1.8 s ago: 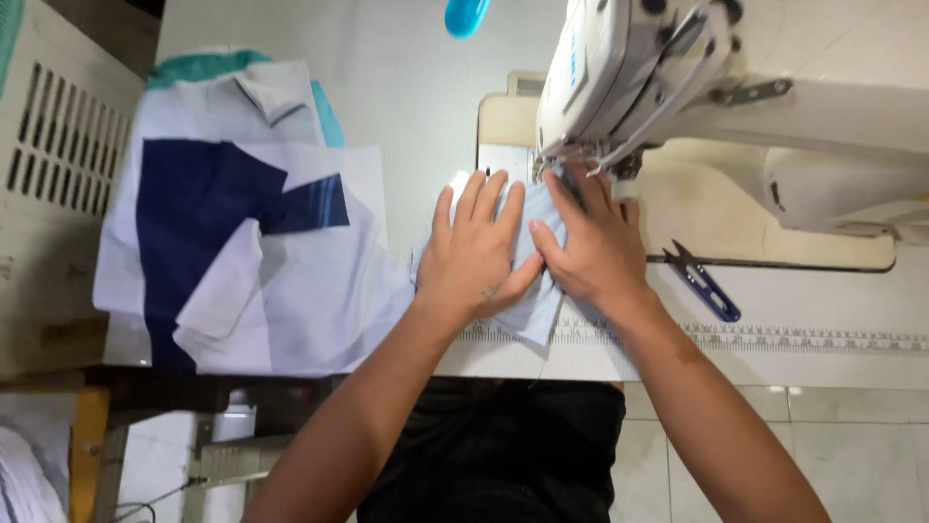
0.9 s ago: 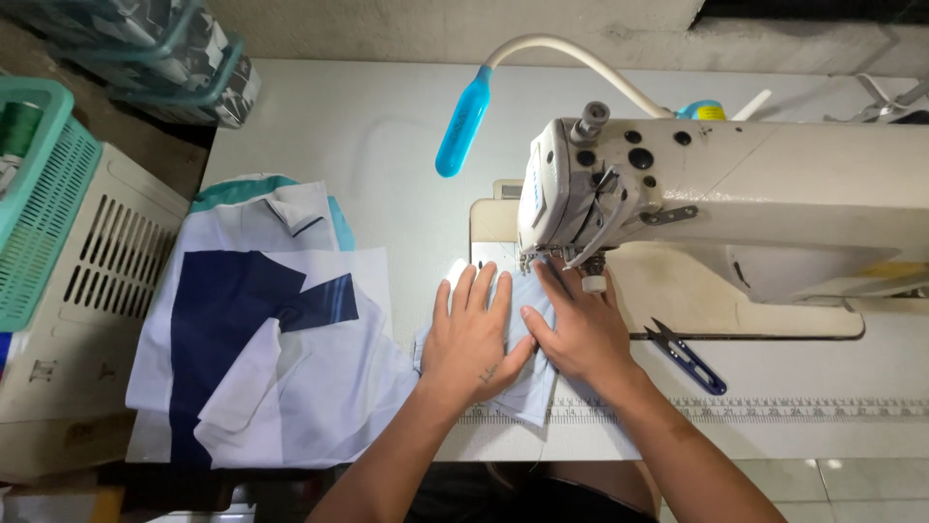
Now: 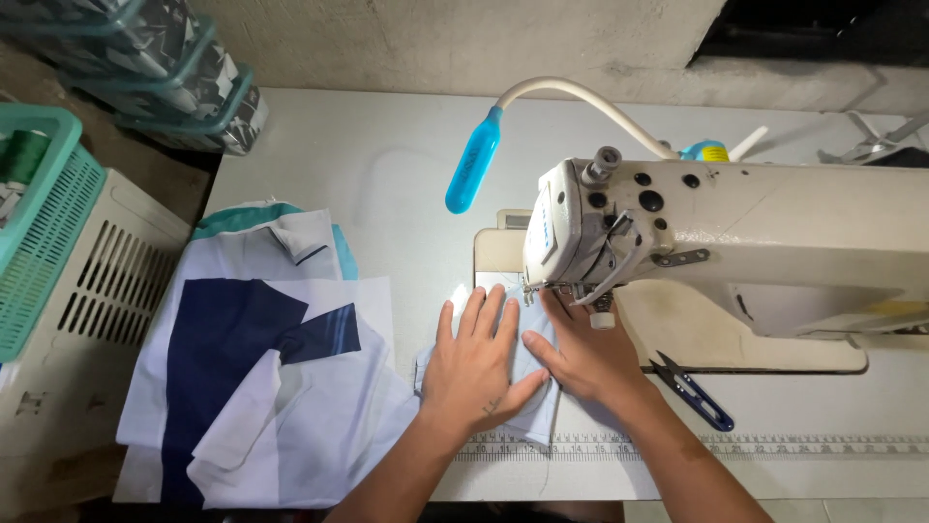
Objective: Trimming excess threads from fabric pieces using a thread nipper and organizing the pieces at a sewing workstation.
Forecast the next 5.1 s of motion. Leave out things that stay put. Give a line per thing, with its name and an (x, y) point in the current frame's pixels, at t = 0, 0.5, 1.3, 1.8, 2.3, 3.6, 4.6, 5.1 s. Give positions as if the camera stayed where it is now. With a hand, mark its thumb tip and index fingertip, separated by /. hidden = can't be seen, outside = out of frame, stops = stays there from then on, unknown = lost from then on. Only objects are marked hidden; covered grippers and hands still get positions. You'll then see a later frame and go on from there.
light blue quilted fabric piece: (520, 372) (524, 369) (521, 323) (520, 317) (519, 317) (506, 270) (505, 236) (510, 217)
left hand: (549, 370)/(515, 302) (554, 383)/(511, 301) (561, 359)/(510, 273) (558, 348)/(517, 268) (560, 347)/(515, 265) (516, 286)/(518, 236) (515, 251)/(524, 203) (508, 237)/(511, 191)
right hand: (529, 337)/(542, 297) (531, 351)/(548, 291) (547, 336)/(551, 300) (551, 327)/(549, 300) (551, 326)/(547, 301) (529, 364)/(524, 333) (520, 350)/(530, 313) (530, 345)/(533, 315)

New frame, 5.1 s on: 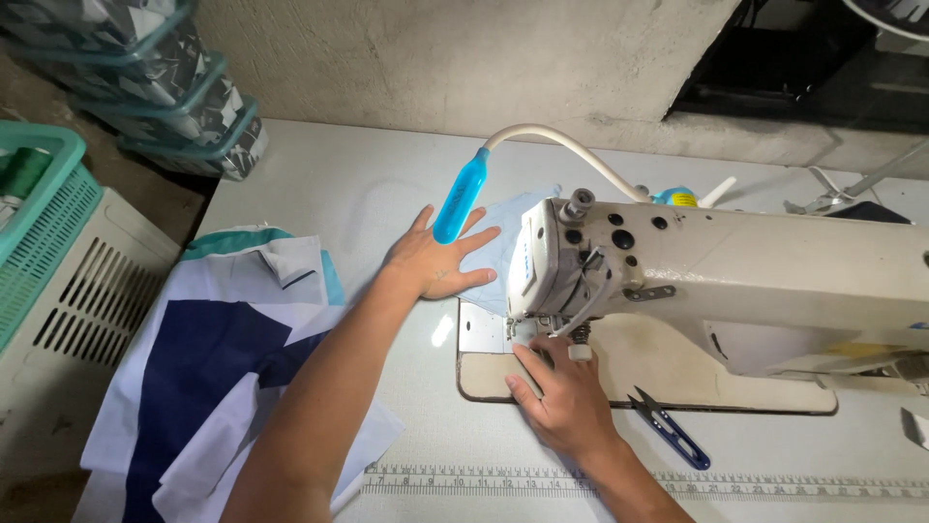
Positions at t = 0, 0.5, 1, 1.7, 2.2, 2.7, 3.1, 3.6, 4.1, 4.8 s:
light blue quilted fabric piece: (496, 253) (494, 252) (491, 256) (488, 261) (490, 285) (490, 290) (491, 297) (493, 308) (453, 326) (443, 332)
left hand: (494, 272)/(498, 229) (490, 279)/(487, 235) (498, 278)/(498, 230) (499, 284)/(501, 235) (496, 301)/(503, 256) (497, 303)/(504, 257) (497, 312)/(502, 263) (495, 331)/(517, 285) (498, 355)/(500, 305) (515, 359)/(497, 302)
right hand: (512, 379)/(516, 349) (770, 397)/(784, 380) (791, 407)/(804, 394) (802, 412)/(808, 397) (800, 412)/(807, 396) (797, 409)/(808, 394) (798, 407)/(806, 392) (791, 409)/(848, 385) (788, 409)/(841, 383) (786, 410)/(842, 380)

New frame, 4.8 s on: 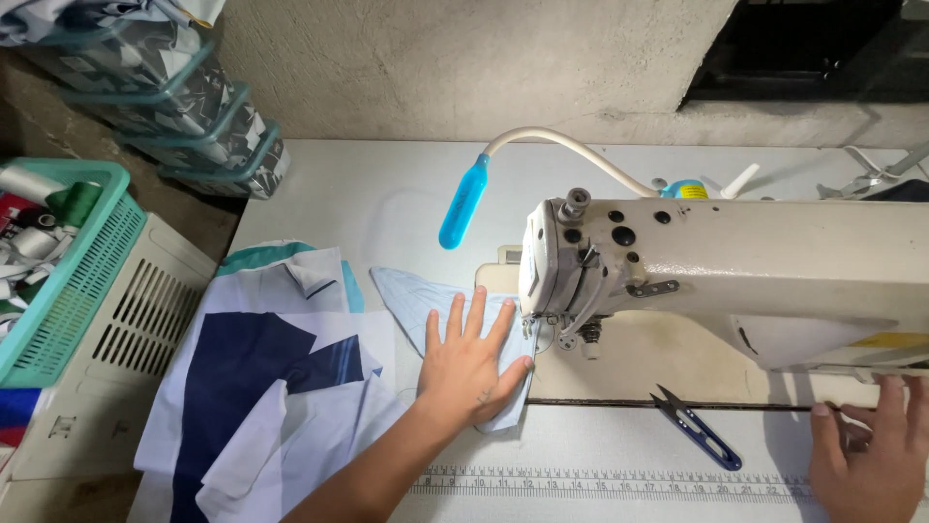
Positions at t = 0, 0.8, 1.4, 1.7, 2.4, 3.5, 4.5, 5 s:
light blue quilted fabric piece: (457, 334) (482, 350) (489, 358) (487, 349) (486, 342) (484, 304) (484, 257) (473, 231)
left hand: (530, 358)/(510, 302) (505, 360)/(502, 304) (515, 359)/(484, 308) (513, 366)/(501, 323) (557, 430)/(520, 363) (566, 421)/(523, 352) (514, 334)/(502, 307) (506, 303)/(493, 287)

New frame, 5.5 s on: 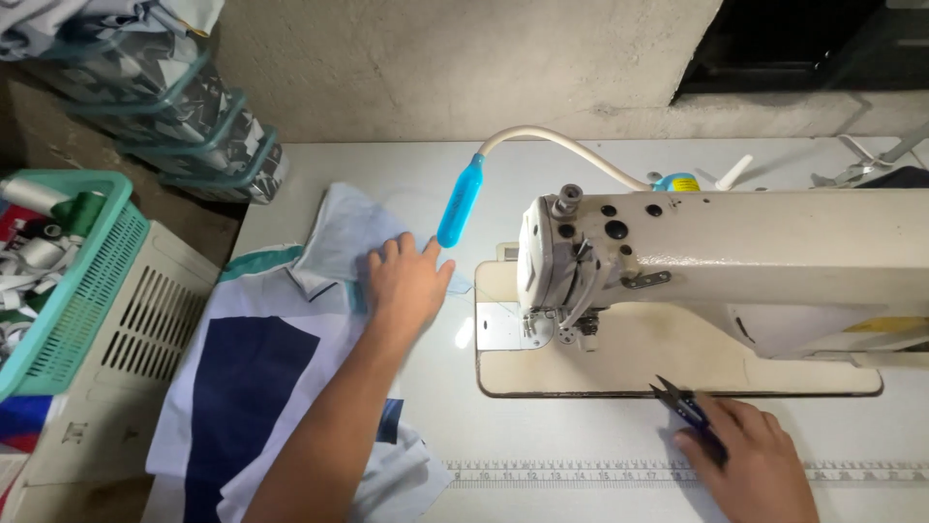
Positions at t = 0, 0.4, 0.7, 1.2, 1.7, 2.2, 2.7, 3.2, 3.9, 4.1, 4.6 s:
light blue quilted fabric piece: (363, 240) (336, 240) (335, 240) (331, 241) (329, 241) (326, 242) (323, 241) (329, 241) (273, 306) (361, 475) (416, 459)
dark blue thread nipper: (692, 418) (594, 411) (470, 320) (474, 329) (461, 307) (463, 312) (463, 339) (467, 315) (473, 375) (512, 451) (601, 517)
left hand: (450, 262)/(433, 246) (402, 263)/(391, 271) (395, 260)/(386, 268) (397, 261)/(387, 272) (399, 264)/(389, 273) (395, 263)/(387, 274) (384, 259)/(384, 269) (381, 256)/(379, 265) (163, 332)/(209, 311) (448, 487)/(449, 483) (555, 518)/(556, 508)
right hand: (682, 444)/(702, 395) (601, 422)/(596, 402) (474, 337)/(481, 307) (484, 345)/(494, 316) (475, 331)/(475, 300) (482, 342)/(482, 308) (468, 351)/(472, 314) (484, 341)/(481, 310) (459, 373)/(467, 383) (486, 461)/(477, 446) outside/(571, 513)

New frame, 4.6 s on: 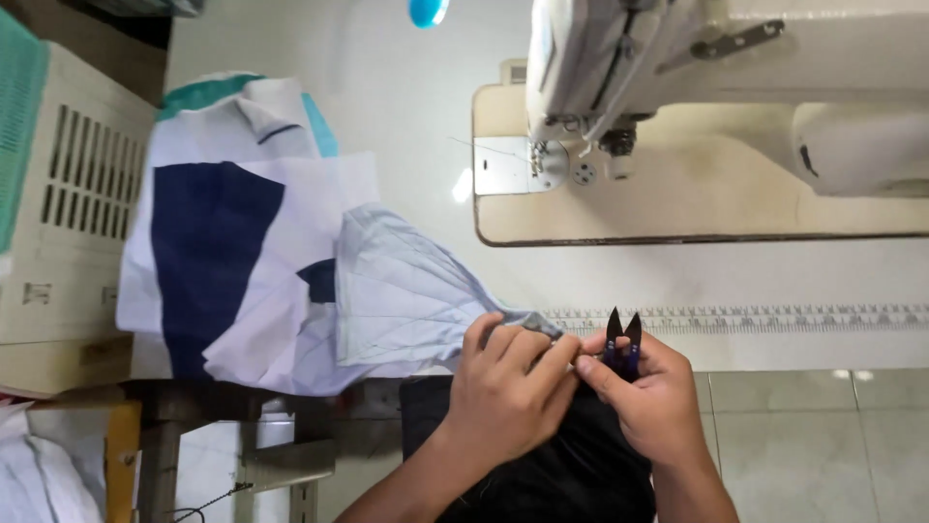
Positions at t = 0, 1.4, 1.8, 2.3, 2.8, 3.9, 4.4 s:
light blue quilted fabric piece: (421, 298) (456, 284) (460, 286) (453, 282) (447, 280) (436, 281) (427, 276)
dark blue thread nipper: (621, 353) (607, 397) (648, 396) (588, 384) (588, 388) (603, 346) (584, 373)
left hand: (574, 354)/(576, 344) (556, 348)/(569, 347) (606, 448)/(557, 449) (559, 311)/(559, 313) (563, 298)/(564, 302) (540, 305)/(542, 309) (525, 341)/(538, 346)
right hand: (582, 361)/(587, 349) (613, 385)/(582, 400) (656, 384)/(618, 389) (589, 394)/(595, 330) (582, 401)/(588, 337) (598, 359)/(600, 326) (586, 385)/(559, 356)

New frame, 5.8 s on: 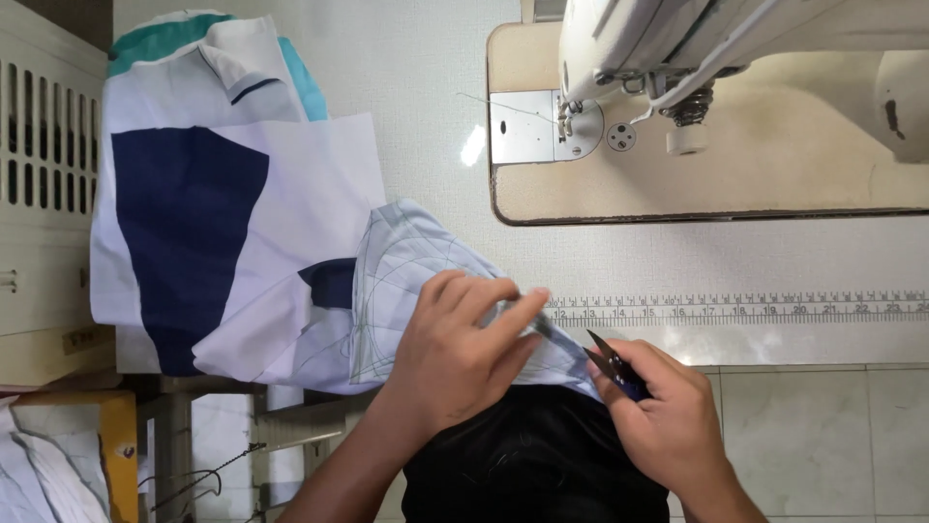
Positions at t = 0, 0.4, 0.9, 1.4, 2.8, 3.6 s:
light blue quilted fabric piece: (428, 291) (434, 293) (440, 292) (438, 292) (435, 288) (454, 297)
dark blue thread nipper: (621, 372) (628, 368) (631, 365) (630, 364) (586, 348) (567, 332)
left hand: (540, 334)/(543, 295) (537, 301)/(533, 318) (525, 315)/(537, 321) (553, 308)/(552, 302) (519, 295)/(525, 314) (443, 357)/(457, 373)
right hand: (594, 371)/(590, 353) (604, 366)/(599, 351) (606, 365)/(600, 353) (605, 363)/(602, 348) (582, 359)/(587, 325) (568, 347)/(568, 319)

